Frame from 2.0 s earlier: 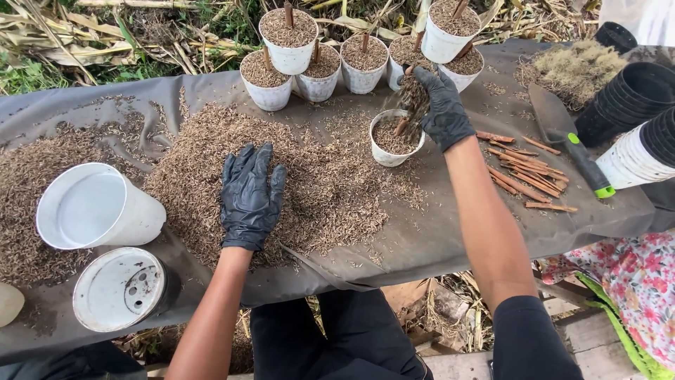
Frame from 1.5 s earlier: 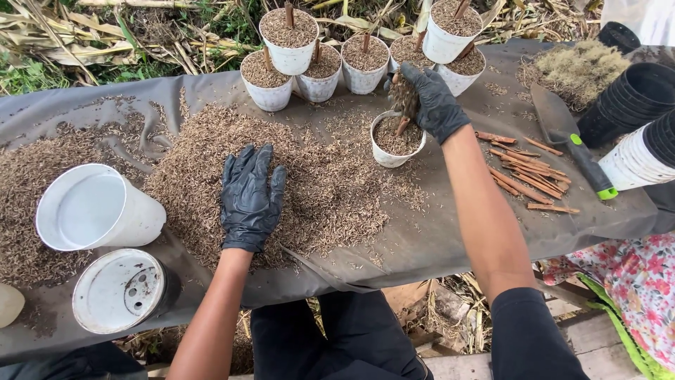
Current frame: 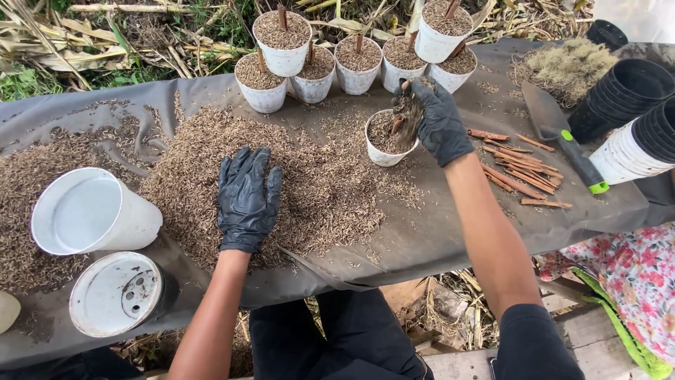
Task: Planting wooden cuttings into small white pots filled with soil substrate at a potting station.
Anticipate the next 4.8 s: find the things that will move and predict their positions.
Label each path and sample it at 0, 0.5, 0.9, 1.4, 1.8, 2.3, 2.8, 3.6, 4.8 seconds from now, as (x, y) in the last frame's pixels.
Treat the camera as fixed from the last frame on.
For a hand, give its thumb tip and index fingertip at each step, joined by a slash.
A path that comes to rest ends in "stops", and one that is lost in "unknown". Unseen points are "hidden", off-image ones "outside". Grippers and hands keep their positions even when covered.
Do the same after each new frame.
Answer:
right hand: (410, 80)/(402, 83) (408, 83)/(395, 89) (429, 86)/(414, 89) (391, 163)/(424, 101) (378, 169)/(408, 101) (382, 169)/(406, 106) (383, 172)/(400, 109) (383, 168)/(404, 100) (384, 169)/(404, 108)

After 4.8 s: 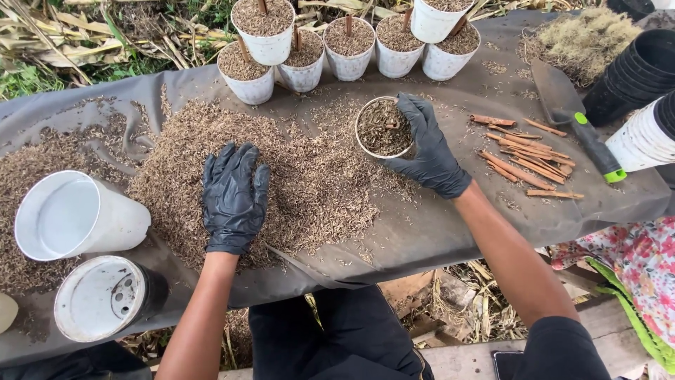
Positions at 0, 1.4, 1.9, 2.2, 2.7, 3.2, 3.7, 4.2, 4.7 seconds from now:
left hand: (263, 170)/(258, 152) (265, 170)/(259, 151) (267, 167)/(252, 145) (337, 160)/(329, 128) (378, 151)/(373, 115) (383, 174)/(388, 136) (385, 172)/(384, 130) (389, 167)/(382, 120) (391, 160)/(373, 108)
right hand: (375, 162)/(395, 96) (382, 150)/(411, 86) (383, 158)/(400, 106) (381, 162)/(396, 128) (385, 161)/(396, 130) (385, 158)/(392, 137) (387, 154)/(393, 121) (388, 151)/(389, 114) (385, 149)/(391, 103)

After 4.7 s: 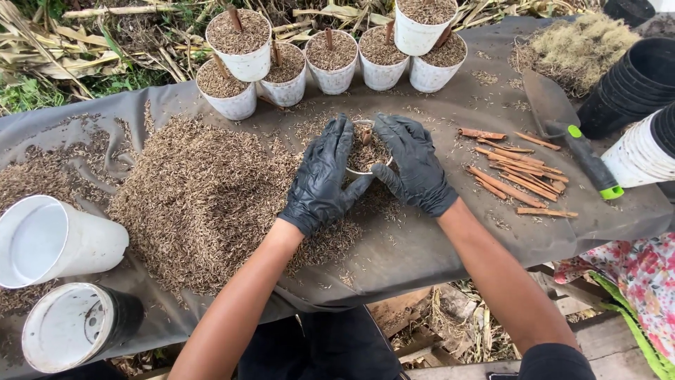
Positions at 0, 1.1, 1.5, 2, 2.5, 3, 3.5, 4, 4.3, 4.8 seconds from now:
left hand: (371, 179)/(352, 125) (373, 175)/(363, 131) (377, 183)/(372, 133) (377, 181)/(368, 130) (365, 170)/(348, 124) (343, 136)/(318, 84) (377, 175)/(365, 125) (377, 177)/(372, 132) (376, 174)/(365, 125) (251, 194)/(226, 156)
right hand: (366, 167)/(372, 120) (371, 168)/(371, 128) (372, 166)/(371, 124) (375, 160)/(376, 118) (373, 162)/(372, 125) (380, 161)/(381, 119) (381, 156)/(376, 121) (371, 162)/(373, 126) (375, 164)/(371, 129) (297, 231)/(287, 205)

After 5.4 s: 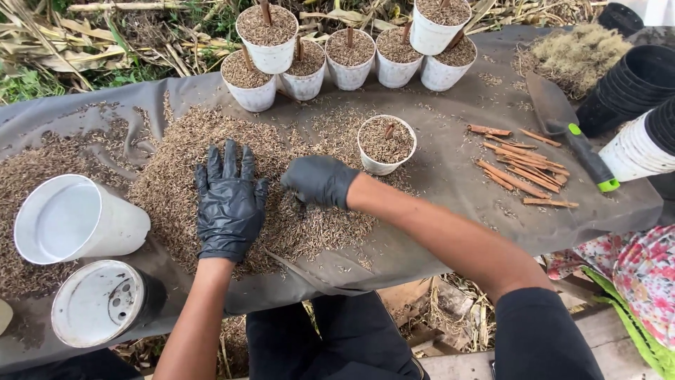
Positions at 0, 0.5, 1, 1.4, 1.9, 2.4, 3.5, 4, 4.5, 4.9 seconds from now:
small white pot with soil and a wooden cutting: (386, 145) (386, 145) (386, 145) (388, 144) (388, 141) (384, 140) (380, 137) stops
left hand: (268, 181)/(249, 146) (265, 183)/(250, 150) (378, 163)/(357, 111) (398, 161)/(366, 106) (402, 159)/(372, 106) (394, 167)/(367, 105) (396, 174)/(365, 99) (398, 162)/(361, 104) (402, 147)/(347, 101) (394, 167)/(356, 102)
right hand: (297, 197)/(297, 192) (345, 123)/(340, 114) (377, 121)/(371, 107) (386, 117)/(386, 108) (388, 114)/(394, 115) (386, 123)/(382, 105) (388, 123)/(383, 110) (387, 122)/(388, 113) (385, 121)/(389, 116) (379, 121)/(382, 118)

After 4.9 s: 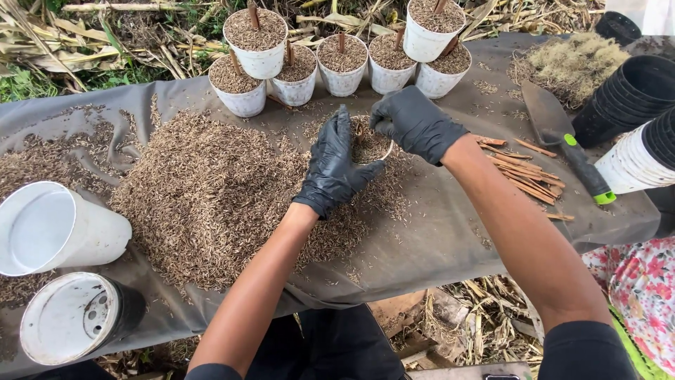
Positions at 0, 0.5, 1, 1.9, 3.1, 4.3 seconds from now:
left hand: (386, 175)/(348, 108) (379, 160)/(339, 106) (371, 164)/(344, 115) (371, 190)/(359, 139) (372, 148)/(345, 104) (369, 175)/(364, 125)
right hand: (371, 129)/(374, 125) (368, 107)/(358, 104) (374, 153)/(375, 109) (361, 184)/(365, 130) (364, 171)/(360, 114) (356, 180)/(359, 119)

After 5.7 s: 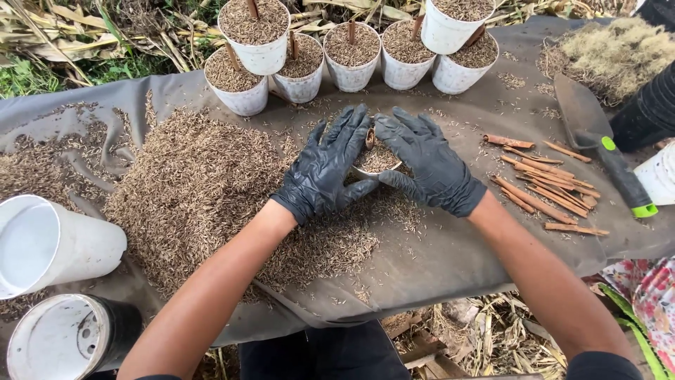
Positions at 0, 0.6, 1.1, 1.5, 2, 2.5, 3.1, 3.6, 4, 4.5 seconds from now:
left hand: (383, 190)/(374, 126) (382, 163)/(377, 112) (383, 171)/(379, 119) (386, 179)/(382, 125) (383, 165)/(370, 117) (385, 159)/(371, 105) (392, 162)/(369, 105) (388, 168)/(363, 110) (387, 168)/(360, 109) (389, 167)/(366, 110)
right hand: (374, 182)/(372, 124) (376, 179)/(380, 113) (379, 179)/(383, 113) (375, 191)/(375, 131) (370, 197)/(372, 139) (373, 187)/(374, 123) (374, 184)/(375, 121) (376, 186)/(380, 122) (373, 190)/(377, 130) (373, 187)/(379, 133)

